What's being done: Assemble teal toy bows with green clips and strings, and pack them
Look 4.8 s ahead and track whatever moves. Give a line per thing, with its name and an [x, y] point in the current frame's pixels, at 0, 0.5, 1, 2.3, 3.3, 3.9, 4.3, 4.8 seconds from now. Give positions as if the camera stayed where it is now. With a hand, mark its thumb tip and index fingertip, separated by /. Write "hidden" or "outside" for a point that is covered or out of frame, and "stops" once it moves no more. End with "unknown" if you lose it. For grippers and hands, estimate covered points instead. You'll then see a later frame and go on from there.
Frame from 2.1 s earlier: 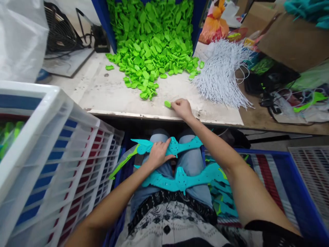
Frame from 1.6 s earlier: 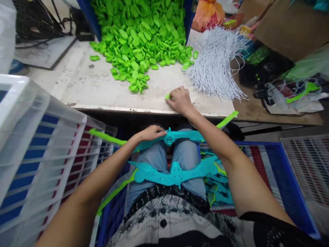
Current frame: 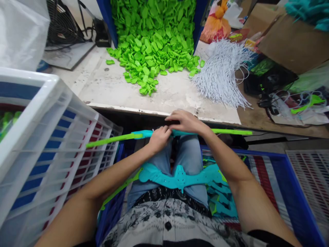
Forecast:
teal toy bow with green tips: [172, 132] [174, 143] stops
small green clip: hidden [162, 102] [173, 128] [176, 143] stops
small green clip: hidden hidden hidden [154, 83] [182, 175] [180, 179] [181, 177] [181, 171]
left hand: [172, 140]/[172, 136] [173, 152]/[176, 147] [175, 141]/[175, 139] [183, 169]/[182, 160] [184, 163]/[179, 169] [183, 174]/[182, 172] [181, 174]/[180, 166] [177, 186]/[181, 164]
right hand: [170, 123]/[166, 119] [161, 105]/[161, 105] [172, 131]/[172, 127] [158, 92]/[153, 86] [184, 182]/[181, 174] [177, 180]/[179, 164] [177, 146]/[174, 142] [148, 90]/[147, 90]

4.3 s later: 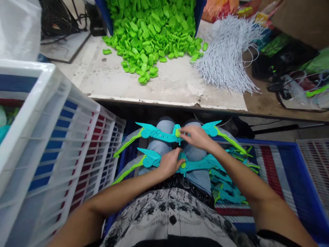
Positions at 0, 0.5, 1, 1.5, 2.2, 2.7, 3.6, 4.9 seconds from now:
teal toy bow with green tips: [182, 163] [183, 162] [181, 162] [181, 164] [180, 161] [180, 162] [179, 158] [167, 152]
small green clip: [184, 165] [184, 159] hidden hidden hidden hidden [176, 152] [166, 152]
small green clip: hidden hidden [179, 92] [184, 161] [181, 167] [182, 168] hidden hidden
left hand: [184, 161]/[182, 154] [180, 173]/[183, 153] [183, 164]/[178, 162] [183, 160]/[181, 161] [185, 165]/[180, 160] [183, 168]/[180, 159] [177, 163]/[182, 155] [187, 153]/[190, 146]
right hand: [178, 135]/[175, 131] [146, 78]/[146, 78] [177, 94]/[176, 90] [184, 165]/[181, 158] [178, 169]/[182, 151] [181, 171]/[180, 161] [186, 167]/[182, 156] unknown

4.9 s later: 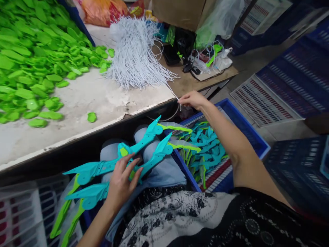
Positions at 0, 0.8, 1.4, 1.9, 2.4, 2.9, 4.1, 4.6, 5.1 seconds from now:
teal toy bow with green tips: [132, 176] [122, 174] [123, 174] [123, 177] [129, 180] [134, 187] stops
small green clip: [132, 175] [130, 175] [132, 174] [133, 186] stops
white string: hidden [179, 115] [179, 115] [146, 194] [160, 183] stops
white string: hidden [179, 104] [176, 100] [178, 114] [176, 116] [174, 119] [192, 107] [182, 121] [141, 160]
left hand: [142, 169]/[142, 160] [192, 156]/[194, 154] [194, 156]/[195, 159] outside [155, 173]/[153, 164] [190, 141]/[188, 144] [190, 139]/[191, 140] [178, 143]/[174, 144] [59, 199]/[66, 198]

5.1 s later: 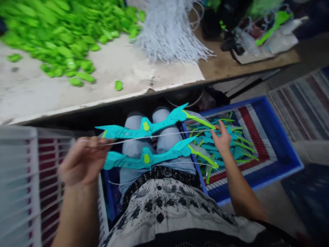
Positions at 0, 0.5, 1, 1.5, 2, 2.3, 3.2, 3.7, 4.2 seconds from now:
teal toy bow with green tips: [147, 128] [143, 128] [150, 120] [148, 120] [135, 126] [121, 133] [93, 146] [79, 152] [79, 158]
small green clip: [146, 126] hidden hidden hidden hidden hidden hidden [98, 146] [94, 152]
white string: [157, 136] [126, 149] [97, 154] [95, 148] [84, 152] [85, 158] outside [71, 164] [78, 168]
left hand: [88, 147]/[92, 148] [127, 152]/[132, 154] [62, 138]/[67, 138] [58, 128]/[66, 127] [55, 130]/[55, 125] [54, 137]/[61, 131] [42, 134]/[60, 131] [17, 139]/[29, 136] [30, 140]/[40, 141]
right hand: [211, 129]/[219, 120] [133, 137]/[125, 132] [144, 125]/[133, 118] [144, 124]/[133, 117] [146, 126]/[136, 120] [117, 125]/[107, 117] [25, 103]/[37, 106] [38, 136]/[42, 138] [36, 139]/[16, 138]

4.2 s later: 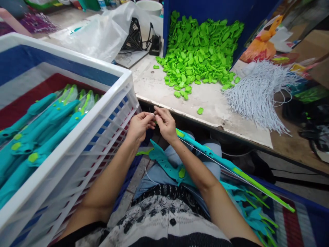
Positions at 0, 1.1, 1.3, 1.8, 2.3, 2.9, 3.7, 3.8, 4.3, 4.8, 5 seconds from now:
teal toy bow with green tips: [181, 174] [181, 174] [181, 174] [184, 182] [195, 199] [192, 199] [190, 200] [190, 200] [193, 199] stops
white string: [149, 176] [149, 176] [149, 176] [139, 170] [148, 193] [157, 187] [161, 185] [161, 185] [170, 178] [175, 187] [176, 190]
white string: [211, 158] [211, 181] [209, 186] [177, 162] stops
left hand: [156, 115]/[153, 117] [155, 126]/[156, 125] [141, 150]/[141, 149] [143, 170]/[143, 171] [136, 145]/[135, 147] [143, 138]/[142, 138] [144, 138]/[142, 135] [144, 138]/[143, 135] [146, 139]/[151, 138] [139, 127]/[137, 128] [137, 125]/[134, 125]
right hand: [157, 115]/[151, 110] [159, 124]/[158, 127] [160, 126]/[159, 128] [143, 153]/[137, 148] [155, 157]/[151, 146] [155, 158]/[150, 146] [145, 136]/[145, 135] [145, 136]/[145, 136] [176, 101]/[174, 105] [142, 137]/[140, 138] [142, 132]/[139, 131]

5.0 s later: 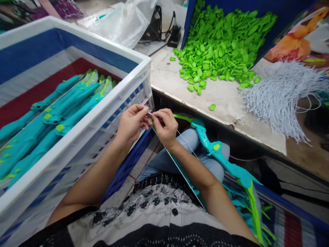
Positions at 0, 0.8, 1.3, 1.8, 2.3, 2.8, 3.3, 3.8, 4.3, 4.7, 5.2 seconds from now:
teal toy bow with green tips: [215, 148] [215, 148] [215, 148] [215, 148] [216, 148] [210, 154] [204, 167] [197, 158] [201, 157] [175, 71] hidden
teal toy bow with green tips: [194, 187] [193, 185] [192, 186] [192, 187] [191, 184] [194, 182] [201, 178] [191, 168] [196, 167] [169, 96] hidden
small green clip: hidden hidden hidden hidden hidden hidden [205, 181] [193, 169] [198, 168] [169, 92] hidden
white string: [181, 172] [180, 166] [178, 170] [171, 172] [167, 182] [170, 187] [201, 146] [204, 148] [211, 150] [197, 40] hidden
white string: [189, 146] hidden hidden hidden [181, 131] [200, 157] [207, 149] [210, 143] [223, 156] hidden hidden
left hand: [151, 110]/[148, 110] [152, 113]/[152, 113] [156, 121]/[156, 121] [156, 123]/[155, 124] [134, 136]/[132, 131] [141, 152]/[140, 148] [192, 161]/[191, 169] [181, 157]/[193, 146] [195, 152]/[194, 150] [148, 83]/[151, 69] unknown
right hand: [154, 117]/[151, 116] [153, 112]/[150, 113] [157, 117]/[156, 119] [158, 122]/[157, 124] [186, 134]/[187, 130] [204, 154]/[203, 142] [201, 161]/[193, 155] [216, 147]/[215, 144] [231, 172]/[229, 166] unknown

